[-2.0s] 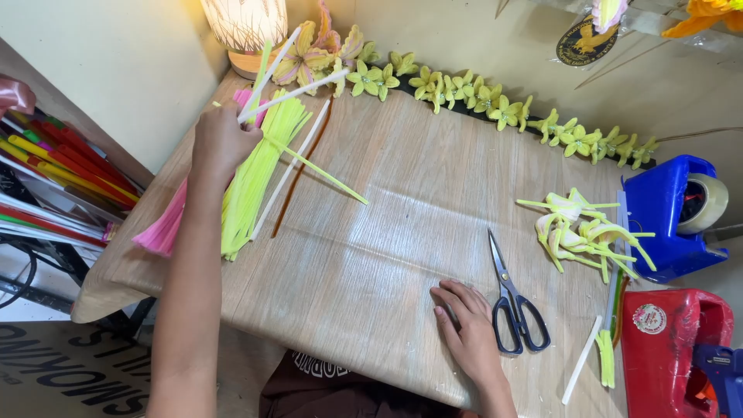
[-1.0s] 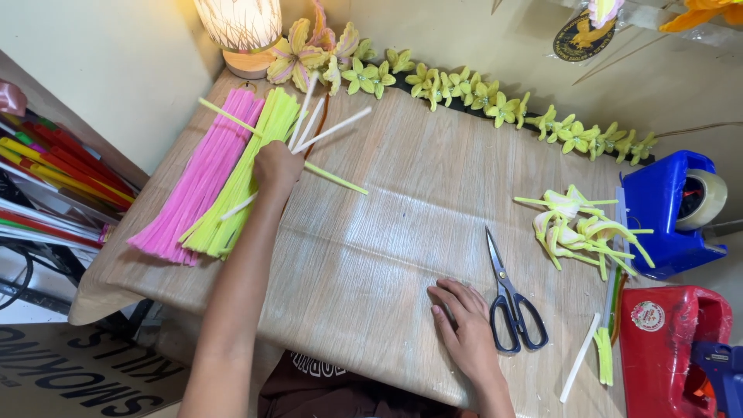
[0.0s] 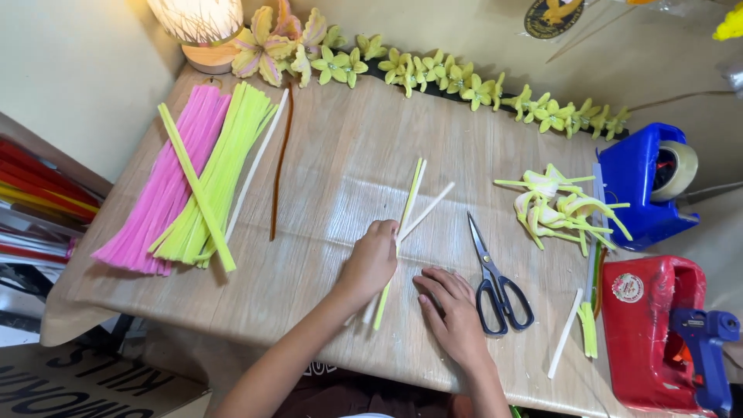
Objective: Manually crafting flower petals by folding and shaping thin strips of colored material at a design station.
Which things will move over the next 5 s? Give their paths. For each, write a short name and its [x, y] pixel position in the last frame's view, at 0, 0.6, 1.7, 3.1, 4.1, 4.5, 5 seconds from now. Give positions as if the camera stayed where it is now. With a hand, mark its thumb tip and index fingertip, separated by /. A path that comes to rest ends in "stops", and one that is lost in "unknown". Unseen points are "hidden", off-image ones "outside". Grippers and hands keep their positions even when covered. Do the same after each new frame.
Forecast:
long white pipe cleaner: [397, 242] [423, 253] [425, 295] [427, 303] [450, 263] [444, 260] [451, 256]
long white pipe cleaner: [395, 242] [403, 226] stops
lime green pipe cleaner: [398, 244] [406, 230] stops
left hand: [391, 241]/[398, 227] [415, 256]/[419, 257] [430, 258]/[442, 250] [429, 291]/[430, 313] [445, 288]/[446, 281] [443, 276]/[441, 273] [442, 275]/[431, 260]
right hand: [422, 297]/[414, 280] [454, 274]/[456, 248] [432, 292]/[419, 301] [451, 250]/[439, 267] [461, 230]/[450, 230] [453, 257]/[436, 251] [453, 241]/[443, 238]

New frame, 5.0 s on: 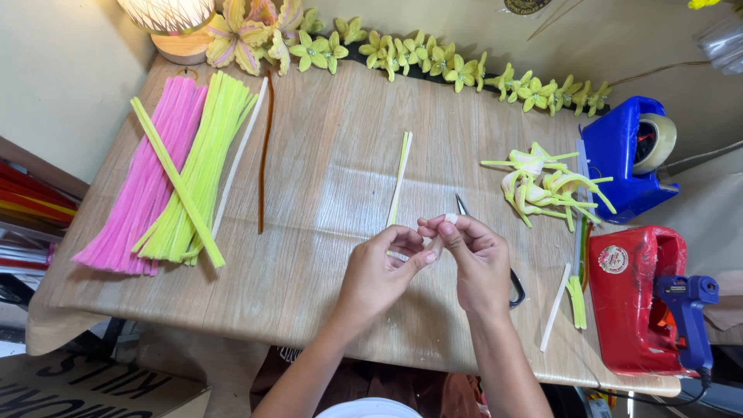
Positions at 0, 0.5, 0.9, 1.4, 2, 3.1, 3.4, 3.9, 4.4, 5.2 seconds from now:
long white pipe cleaner: [439, 232] [436, 240] [450, 220] [433, 216] [438, 230] stops
long white pipe cleaner: [392, 209] [392, 209] [393, 209] [370, 199] [332, 164] [301, 154] stops
lime green pipe cleaner: [396, 211] [396, 211] [395, 213] [375, 207] [322, 210] [385, 284] [437, 297] [438, 242] [465, 251] [406, 235]
left hand: [433, 255]/[421, 241] [437, 263]/[444, 284] [400, 253]/[378, 247] [364, 243]/[364, 244] [334, 246]/[331, 236] [381, 199]/[400, 212] [435, 251]/[460, 250] [437, 259]/[448, 257] [431, 299]/[434, 320] [396, 299]/[402, 314]
right hand: [442, 220]/[431, 218] [434, 216]/[426, 213] [455, 198]/[447, 196] [426, 213]/[439, 199] [346, 240]/[349, 220] [437, 307]/[421, 309] [436, 263]/[431, 259] [445, 268]/[455, 221] [496, 203]/[476, 217] [554, 310]/[567, 314]

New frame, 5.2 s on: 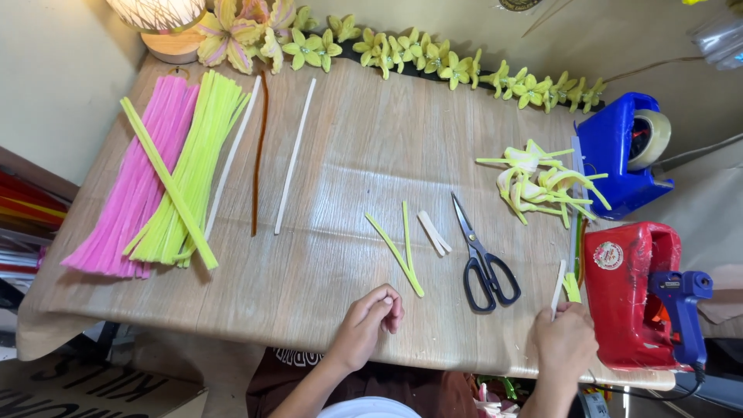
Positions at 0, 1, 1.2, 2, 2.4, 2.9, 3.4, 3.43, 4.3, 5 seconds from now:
lime green pipe cleaner: [405, 261] [405, 261] [405, 261] [405, 261] [405, 261] [405, 261] [383, 254] [385, 255] [397, 272] [396, 266]
short white pipe cleaner: [556, 296] [457, 290] [427, 277] [437, 288] [403, 260] [432, 254] [409, 252] stops
left hand: [391, 301]/[396, 317] [421, 282]/[428, 268] [430, 272]/[436, 261] [438, 276]/[442, 270] [412, 249]/[420, 252] [387, 234]/[391, 234] [397, 279]/[405, 271] [399, 281]/[406, 271] [412, 270]/[409, 258] [408, 266]/[411, 262]
right hand: [550, 310]/[563, 313] [477, 276]/[479, 269] [443, 292]/[444, 285] [444, 285]/[442, 316] [423, 290]/[417, 316] [445, 280]/[425, 296] [418, 268]/[420, 268] [415, 272]/[415, 268] [416, 258]/[416, 254] [418, 255]/[423, 252]

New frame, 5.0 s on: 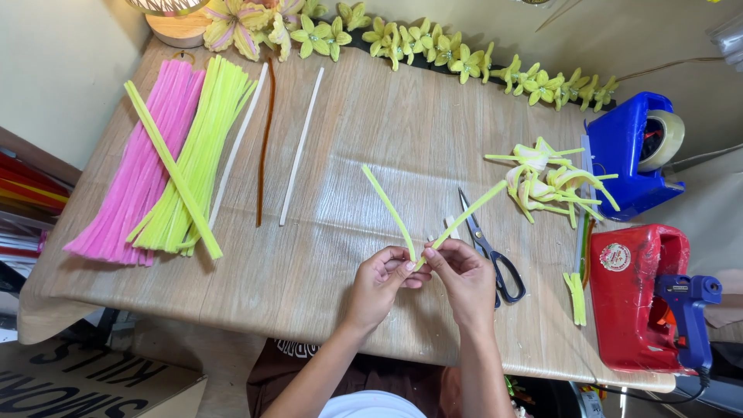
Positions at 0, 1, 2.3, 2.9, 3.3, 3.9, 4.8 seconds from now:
long white pipe cleaner: [452, 230] [455, 234] [428, 226] [427, 233] [438, 236] [433, 265] [436, 280]
lime green pipe cleaner: [418, 261] [389, 237] [414, 221] [415, 221] [433, 232] [433, 256] [464, 237]
left hand: [414, 261]/[417, 257] [388, 245]/[389, 246] [420, 247]/[422, 239] [417, 249]/[425, 241] [430, 254]/[431, 255] [438, 267]/[435, 243] [440, 264]/[447, 280]
right hand: [424, 250]/[429, 247] [458, 248]/[461, 240] [450, 250]/[453, 245] [441, 256]/[460, 219] [440, 256]/[440, 258] [426, 258]/[418, 233] [449, 206]/[439, 239]

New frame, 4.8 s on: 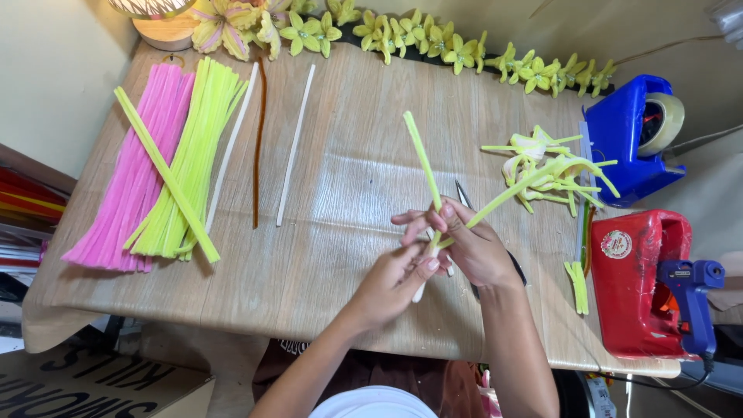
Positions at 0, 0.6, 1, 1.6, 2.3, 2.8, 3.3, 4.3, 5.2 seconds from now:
long white pipe cleaner: [424, 281] [398, 252] [401, 253] [422, 275] [431, 290] [432, 272] [425, 283] [411, 305] hidden
lime green pipe cleaner: [440, 242] [400, 219] [412, 232] [429, 238] [441, 241] [448, 238] [435, 239] [453, 259] [464, 288]
short white pipe cleaner: [448, 265] [434, 251] [435, 235] [433, 254] [446, 290] [435, 265] hidden hidden hidden
left hand: [437, 260]/[445, 275] [399, 222]/[413, 214] [411, 237]/[408, 228] [425, 243]/[424, 238] [453, 255]/[450, 238] [437, 259]/[447, 282] [429, 246]/[437, 263] [434, 269]/[443, 288] [440, 284]/[439, 315]
right hand: [443, 202]/[434, 235] [447, 264]/[450, 263] [455, 241]/[455, 239] [438, 247]/[438, 257] [442, 225]/[409, 222] [469, 205]/[418, 210] [436, 206]/[429, 236] [434, 270]/[433, 266] [455, 299]/[445, 285]

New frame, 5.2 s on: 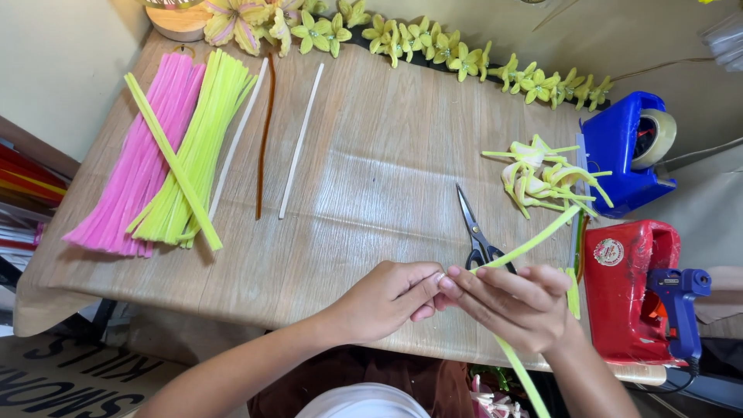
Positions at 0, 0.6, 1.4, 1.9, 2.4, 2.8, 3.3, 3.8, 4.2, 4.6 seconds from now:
lime green pipe cleaner: [468, 284] [448, 307] [470, 288] [443, 280] [428, 272] [441, 292] [434, 273] [446, 293] [445, 275] [444, 280]
left hand: [445, 279]/[442, 311] [446, 281]/[438, 299] [440, 278]/[424, 293] [432, 288]/[438, 283] [416, 262]/[418, 267] [430, 290]/[424, 296] [426, 264]/[431, 263] [438, 294]/[441, 291] [433, 281]/[429, 297] [434, 284]/[430, 302]
right hand: [458, 295]/[450, 281] [451, 304]/[447, 285] [446, 293]/[450, 316] [463, 282]/[446, 271] [436, 274]/[435, 275] [443, 288]/[442, 287] [442, 274]/[440, 290] [440, 277]/[440, 282] [447, 277]/[447, 282] [444, 288]/[444, 292]

